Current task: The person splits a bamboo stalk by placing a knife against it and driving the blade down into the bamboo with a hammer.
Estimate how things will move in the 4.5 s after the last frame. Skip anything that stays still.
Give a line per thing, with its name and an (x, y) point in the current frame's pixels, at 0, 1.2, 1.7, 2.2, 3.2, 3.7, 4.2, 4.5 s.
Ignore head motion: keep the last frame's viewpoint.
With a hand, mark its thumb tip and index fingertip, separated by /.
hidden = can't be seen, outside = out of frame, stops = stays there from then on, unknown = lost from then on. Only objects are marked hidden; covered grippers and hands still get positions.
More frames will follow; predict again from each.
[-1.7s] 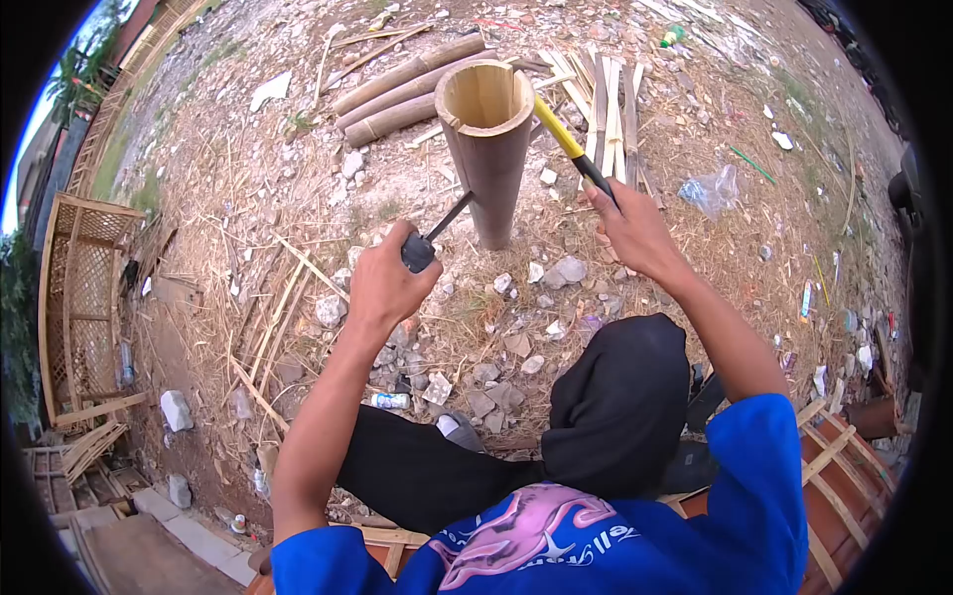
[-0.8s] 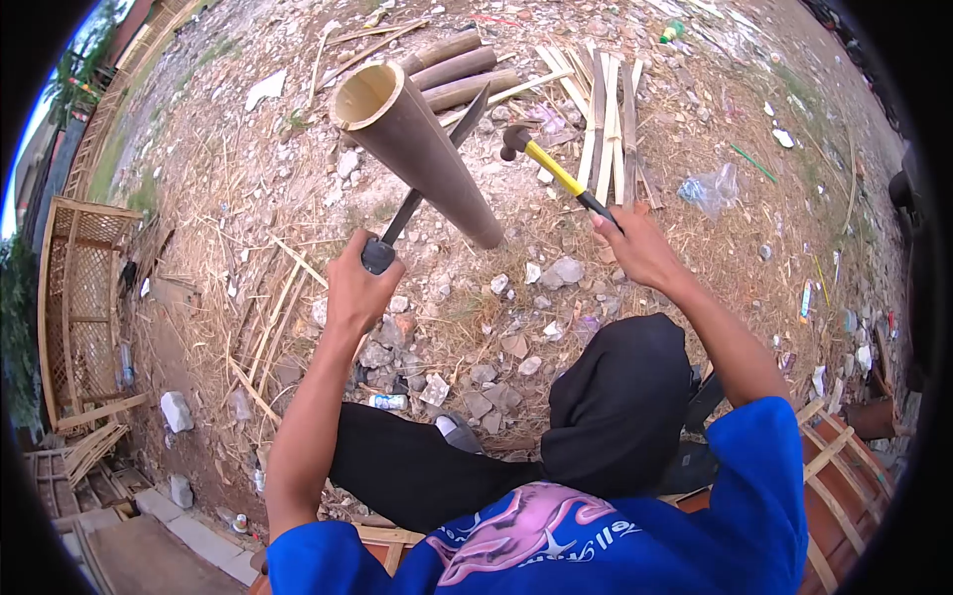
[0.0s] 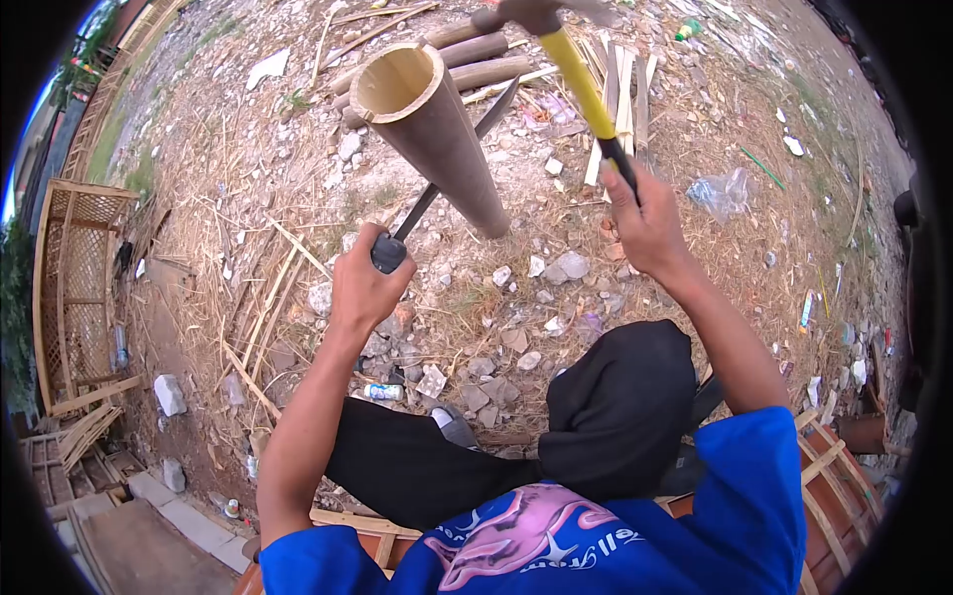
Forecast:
thick hollow bamboo stalk: (435, 140) (427, 144) (437, 132) (447, 131) (450, 124) (447, 126) (444, 127) (432, 131)
long knife with black handle: (424, 201) (428, 211) (434, 203) (442, 207) (444, 200) (444, 202) stops
yellow-handled claw hammer: (584, 89) (589, 120) (594, 70) (588, 86) (582, 114) (713, 67) (549, 157) (663, 44)
left hand: (405, 255)/(385, 242) (412, 266)/(392, 248) (418, 255)/(400, 237) (422, 258)/(404, 239) stops
right hand: (608, 191)/(614, 205) (612, 186)/(617, 209) (622, 137)/(621, 156) (609, 156)/(615, 178) (600, 180)/(606, 198) (635, 152)/(625, 176) (583, 196)/(595, 209) (661, 104)/(641, 139)

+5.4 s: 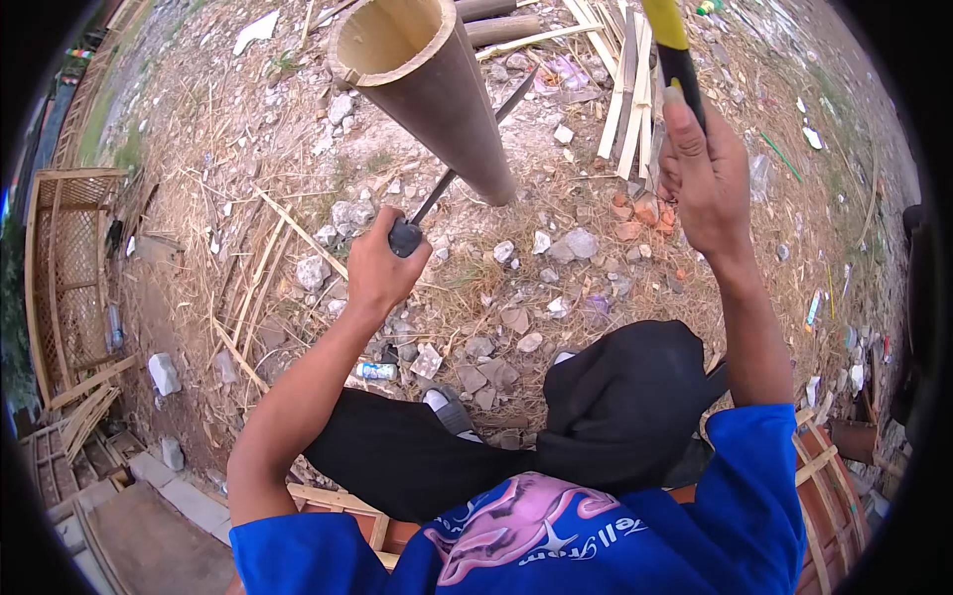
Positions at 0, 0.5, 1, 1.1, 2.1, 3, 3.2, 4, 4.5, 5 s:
thick hollow bamboo stalk: (430, 97) (436, 93) (426, 98) (435, 99) (430, 102) (436, 98) (449, 97) (526, 68) (583, 108) (613, 131)
long knife with black handle: (439, 187) (445, 185) (441, 186) (445, 187) (445, 189) (455, 186) (462, 185) (501, 184) (558, 236) (583, 220)
yellow-handled claw hammer: (669, 30) (590, 104) (792, 45) (564, 140) (593, 136) (608, 138) (599, 106) (613, 220) (603, 224) (603, 224)
left hand: (424, 243)/(402, 221) (429, 239)/(407, 220) (426, 240)/(404, 221) (425, 240)/(404, 219) (431, 242)/(411, 223) (443, 241)/(421, 223) (443, 240)/(424, 221) (524, 211)/(484, 187) (540, 240)/(542, 235) (529, 161)/(523, 135)
right hand: (673, 115)/(654, 137) (613, 180)/(620, 199) (710, 113)/(676, 144) (592, 192)/(615, 207) (616, 186)/(627, 206) (622, 189)/(630, 210) (622, 172)/(630, 192) (622, 269)/(631, 266) (562, 263)/(554, 253) (582, 287)/(584, 268)

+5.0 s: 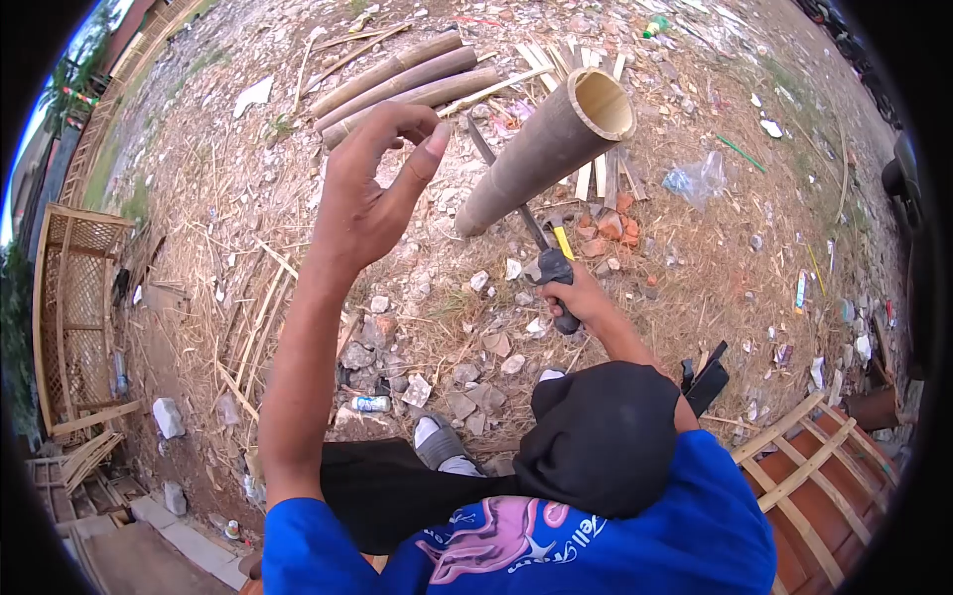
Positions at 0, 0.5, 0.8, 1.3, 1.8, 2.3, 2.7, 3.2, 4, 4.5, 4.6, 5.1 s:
thick hollow bamboo stalk: (548, 149) (555, 156) (560, 163) (567, 164) (553, 160) (484, 160) (454, 183) (463, 176) (429, 119) (404, 134) (396, 139) (391, 143)
long knife with black handle: (535, 231) (541, 224) (545, 227) (552, 223) (540, 230) (516, 239) (514, 237) (519, 227) (476, 231) (412, 208) (405, 212) (400, 215)
left hand: (427, 148)/(423, 134) (358, 499)/(365, 491) (381, 466)/(388, 462) (389, 439)/(395, 438) (419, 541)/(422, 542) (463, 206)/(468, 124) (437, 141)/(472, 116) (489, 119)/(498, 102) (380, 85)/(351, 57) (405, 266)/(400, 269) (395, 271)/(389, 270) (385, 272)/(373, 265)
right hand: (541, 290)/(543, 274) (547, 286)/(552, 278) (550, 287)/(553, 279) (557, 283)/(561, 278) (544, 289)/(547, 278) (531, 292)/(532, 273) (528, 284)/(530, 267) (538, 263)/(538, 243) (461, 271)/(474, 252) (504, 287)/(509, 262) (556, 302)/(568, 281) (578, 290)/(591, 277)

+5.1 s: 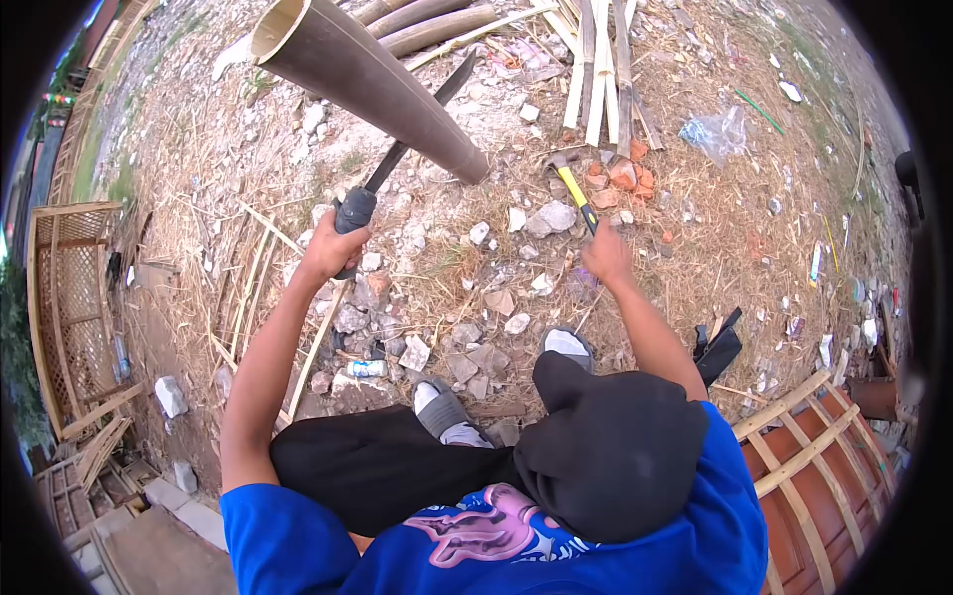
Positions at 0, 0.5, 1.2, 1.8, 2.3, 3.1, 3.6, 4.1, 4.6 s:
thick hollow bamboo stalk: (372, 85) (415, 80) (470, 50) (478, 45) (481, 44) (500, 52) (481, 55) (433, 61) (450, 66)
long knife with black handle: (386, 165) (400, 145) (412, 125) (437, 119) (436, 120) (444, 136) (436, 124) (420, 137) (422, 134)
yellow-handled claw hammer: (575, 189) (560, 82) (437, 102) (516, 68) (524, 126) (504, 138) (579, 146) (554, 96) (562, 120)
left hand: (370, 231)/(358, 224) (373, 210)/(362, 203) (410, 161)/(398, 156) (414, 169)/(404, 162) (417, 170)/(402, 163) (422, 190)/(405, 177) (398, 183)/(384, 165) (387, 194)/(374, 176) (389, 190)/(377, 173)
right hand: (588, 245)/(603, 231) (570, 150)/(584, 161) (534, 142)/(562, 120) (576, 114)/(600, 107) (554, 175)/(568, 187) (528, 183)/(551, 197) (587, 197)/(592, 192) (579, 138)/(589, 144) (578, 152)/(588, 163)

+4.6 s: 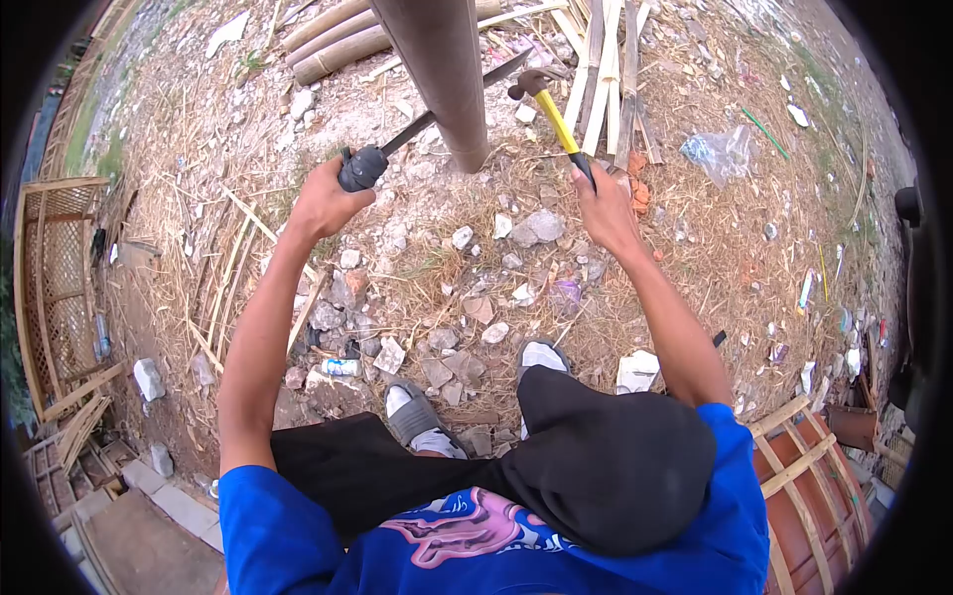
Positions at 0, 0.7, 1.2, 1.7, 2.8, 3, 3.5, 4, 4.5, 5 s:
thick hollow bamboo stalk: (444, 62) (440, 73) (413, 77) (433, 82) (437, 83) (437, 81) (435, 89) (440, 82) (432, 89) (433, 88)
long knife with black handle: (408, 134) (405, 143) (399, 156) (402, 150) (404, 145) (403, 149) (402, 153) (391, 163) (399, 167) (403, 154)
yellow-handled claw hammer: (560, 128) outside (592, 69) (722, 42) (565, 95) (575, 145) (541, 160) (454, 186) (465, 183) (487, 171)
left hand: (368, 194)/(357, 174) (367, 202)/(357, 174) (366, 217)/(355, 194) (368, 210)/(356, 183) (370, 208)/(359, 187) (372, 210)/(357, 194) (373, 212)/(358, 198) (373, 215)/(359, 198) (378, 224)/(363, 209) (381, 208)/(364, 195)
right hand: (574, 165)/(583, 177) (654, 31)/(639, 66) (581, 130)/(589, 147) (606, 93)/(596, 120) (571, 154)/(579, 167) (554, 207)/(559, 208) (492, 224)/(510, 216) (494, 229)/(509, 231) (490, 229)/(510, 225) (506, 214)/(519, 211)

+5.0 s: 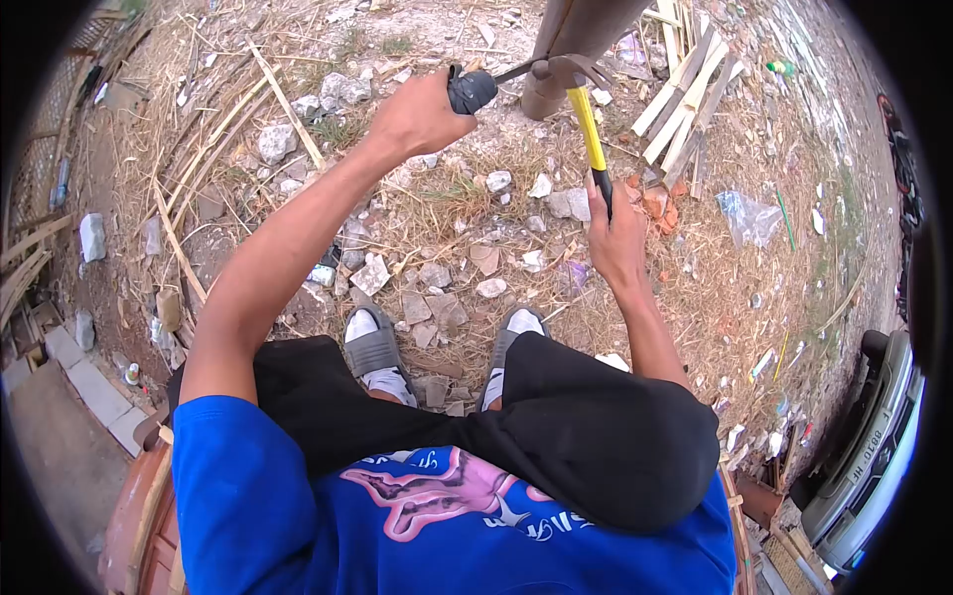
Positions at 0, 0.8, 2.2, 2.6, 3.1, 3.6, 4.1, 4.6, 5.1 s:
thick hollow bamboo stalk: (578, 33) (609, 9) (657, 10) (649, 26) (693, 60) (662, 26) (614, 39) (619, 24) (608, 35)
long knife with black handle: (509, 74) (525, 69) (555, 67) (564, 72) (548, 109) (569, 72) (563, 71) (573, 56) (569, 58)
yellow-handled claw hammer: (590, 134) (748, 88) (634, 109) (630, 108) (615, 96) (645, 117) (663, 96) (668, 117) (726, 60)
left hand: (461, 116)/(441, 95) (483, 111)/(467, 89) (516, 106)/(501, 77) (521, 115)/(503, 83) (524, 138)/(514, 97) (534, 108)/(519, 79) (522, 116)/(509, 85) (533, 104)/(515, 76) (531, 107)/(514, 81)
right hand: (591, 183)/(599, 186) (685, 142)/(684, 137) (649, 168)/(651, 168) (637, 173)/(647, 179) (634, 154)/(642, 167) (650, 170)/(655, 176) (663, 144)/(664, 154) (667, 168)/(667, 175) (710, 109)/(701, 120)

